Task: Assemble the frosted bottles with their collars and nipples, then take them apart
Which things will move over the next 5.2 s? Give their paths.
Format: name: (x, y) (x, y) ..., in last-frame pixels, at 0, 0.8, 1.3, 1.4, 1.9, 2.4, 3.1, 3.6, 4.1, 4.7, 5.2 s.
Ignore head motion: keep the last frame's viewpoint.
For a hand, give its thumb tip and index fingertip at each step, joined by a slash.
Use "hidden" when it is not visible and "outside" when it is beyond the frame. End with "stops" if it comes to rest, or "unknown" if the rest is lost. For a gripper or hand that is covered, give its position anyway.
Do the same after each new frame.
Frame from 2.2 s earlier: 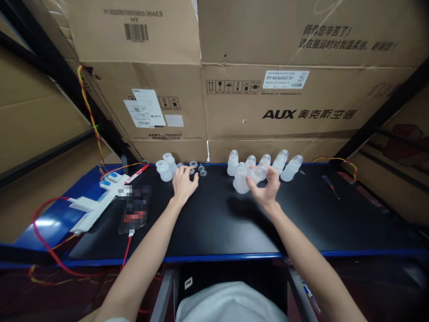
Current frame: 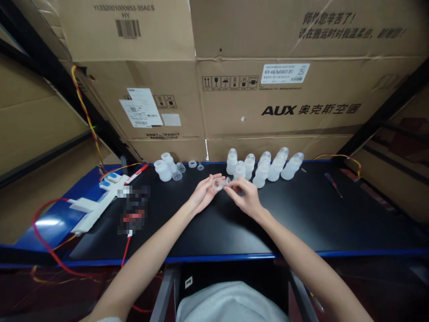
frosted baby bottle: (163, 171) (163, 171) (163, 171) (163, 171) (160, 170) (167, 167) (207, 181) (205, 181) (212, 187) (214, 189) (216, 191)
frosted collar ring: (218, 183) (219, 185) (219, 188) (218, 185) (217, 186) (218, 188) (220, 211) (211, 204) (220, 186) (223, 188) (225, 189)
clear silicone nipple: (227, 182) (222, 183) (220, 183) (219, 183) (217, 184) (218, 187) (213, 197) (209, 205) (224, 186) (227, 187) (227, 187)
left hand: (213, 173)/(220, 175) (221, 185)/(223, 180) (225, 195)/(223, 183) (223, 194)/(221, 177) (185, 167)/(170, 159) (177, 164)/(167, 160) (213, 182)/(213, 173) (214, 182)/(211, 174) (217, 190)/(220, 181) (226, 199)/(222, 183) (227, 201)/(224, 184)
right hand: (226, 187)/(226, 187) (221, 196)/(216, 189) (219, 201)/(212, 193) (218, 197)/(212, 191) (220, 187)/(219, 188) (219, 192)/(218, 179) (212, 223)/(207, 207) (215, 211)/(210, 199) (223, 188)/(221, 177) (224, 188)/(227, 186) (227, 185)/(232, 191)

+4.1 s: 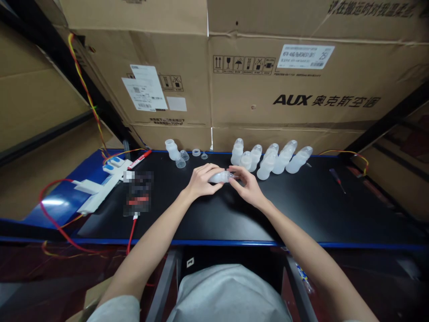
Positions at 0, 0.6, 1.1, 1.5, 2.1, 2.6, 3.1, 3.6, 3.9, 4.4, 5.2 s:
frosted baby bottle: (218, 177) (220, 179) (222, 181) (222, 179) (224, 181) (224, 180) (220, 181) (222, 176) (234, 180) (233, 192) (230, 181)
frosted collar ring: (228, 176) (230, 179) (232, 180) (232, 178) (236, 182) (235, 179) (230, 180) (234, 174) (239, 173) (224, 183) (222, 176)
clear silicone nipple: (232, 176) (234, 178) (235, 178) (235, 179) hidden hidden hidden (239, 174) (241, 171) (221, 179) hidden
clear dome cap: (180, 163) (180, 163) (180, 163) (180, 163) (180, 163) (180, 163) (180, 163) (180, 163) (192, 164) (217, 167) (218, 174)
left hand: (222, 181)/(225, 172) (231, 190)/(227, 173) (232, 192)/(230, 175) (231, 188)/(228, 174) (234, 189)/(231, 174) (231, 184)/(230, 173) (230, 189)/(228, 166) (213, 168)/(211, 158) (187, 161)/(184, 156) (214, 161)/(213, 159) (224, 176)/(223, 170)
right hand: (230, 178)/(228, 168) (230, 178)/(232, 177) (233, 176)/(238, 182) (238, 179)/(232, 176) (237, 181)/(238, 186) (236, 176)/(239, 185) (228, 185)/(227, 175) (232, 177)/(234, 168) (236, 174)/(239, 166) (221, 187)/(225, 174) (222, 190)/(227, 172)

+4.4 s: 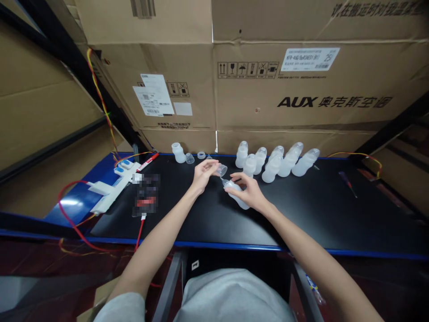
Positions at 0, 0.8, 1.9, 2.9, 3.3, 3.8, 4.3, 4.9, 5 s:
frosted baby bottle: (237, 195) (234, 184) (248, 177) (287, 172) stops
frosted collar ring: (201, 155) (201, 155) (201, 155) hidden hidden (212, 158) (213, 161) (239, 176) (237, 175)
clear silicone nipple: (209, 157) (209, 157) (209, 157) (209, 157) (209, 157) (211, 159) (214, 162) (239, 172) (236, 171)
clear dome cap: (221, 170) (222, 177) (246, 171) (292, 158) (290, 159) stops
left hand: (218, 164)/(218, 162) (228, 179)/(227, 173) (224, 174)/(220, 156) (211, 165)/(208, 156) (208, 165)/(209, 158) (213, 160)/(215, 155) (212, 160)/(213, 160) (233, 173)/(234, 174) (233, 171)/(234, 172)
right hand: (226, 190)/(229, 177) (226, 193)/(232, 175) (242, 179)/(250, 166) (287, 164)/(290, 147) (287, 164)/(290, 147) (286, 160)/(288, 147) (276, 161)/(276, 150) (234, 182)/(236, 168) (234, 181)/(236, 168)

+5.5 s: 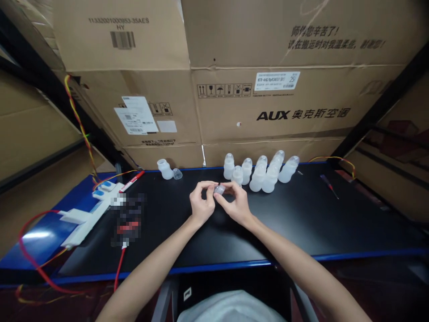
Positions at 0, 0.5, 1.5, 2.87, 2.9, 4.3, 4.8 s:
frosted baby bottle: (165, 169) (165, 169) (204, 181) (210, 196) (210, 197) (219, 201) (214, 203)
clear silicone nipple: (219, 189) (218, 188) (226, 186) (226, 189) (227, 189) (228, 189) (223, 184)
left hand: (213, 185)/(214, 187) (213, 180)/(214, 185) (205, 188)/(204, 174) (213, 196)/(222, 193) (214, 197)/(223, 194) (224, 191)/(230, 189) (224, 198)/(226, 194)
right hand: (215, 194)/(220, 187) (216, 195)/(219, 186) (224, 192)/(226, 178) (226, 193)/(227, 185) (226, 192)/(227, 186) (227, 184)/(229, 188) (223, 193)/(222, 179)

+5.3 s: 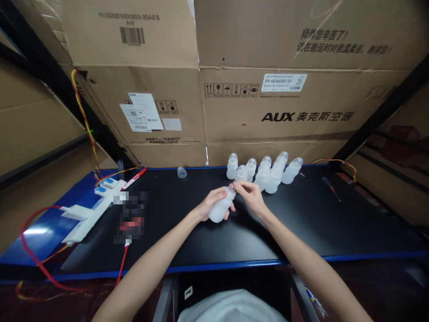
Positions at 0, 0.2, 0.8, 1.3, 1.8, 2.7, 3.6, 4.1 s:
frosted baby bottle: (221, 207) (221, 206) (219, 205) (223, 211) (223, 196) (227, 192) (228, 193) (222, 195)
frosted collar ring: (230, 192) (230, 193) (226, 192) (233, 204) (227, 192) (218, 185) (216, 184) hidden
clear silicone nipple: (233, 187) (232, 188) (229, 190) (238, 202) (228, 190) (213, 181) (211, 181) hidden
clear dome cap: (182, 173) (182, 173) (182, 173) (182, 173) (182, 173) (203, 172) (209, 181) (224, 187)
left hand: (227, 191)/(233, 193) (227, 191)/(234, 195) (227, 199)/(230, 201) (234, 222)/(234, 216) (233, 210)/(230, 186) (201, 172)/(201, 165) (213, 186)/(214, 175) (227, 194)/(224, 176)
right hand: (234, 185)/(231, 189) (234, 184)/(230, 189) (227, 194)/(225, 186) (229, 202)/(233, 204) (222, 201)/(224, 184) (223, 200)/(223, 182) (225, 193)/(224, 185) (217, 203)/(226, 193)

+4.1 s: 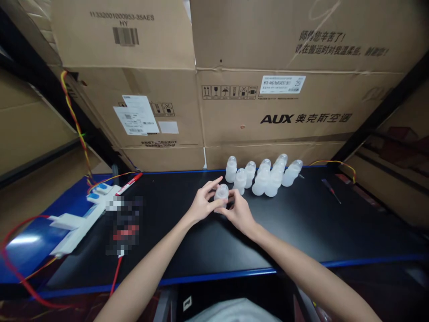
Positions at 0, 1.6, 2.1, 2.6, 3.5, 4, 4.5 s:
frosted baby bottle: (221, 199) (222, 192) (222, 192) (222, 192) (221, 204) (216, 197) (200, 184)
clear dome cap: (223, 191) (222, 184) (222, 184) (222, 184) (229, 203) (225, 197) (229, 193)

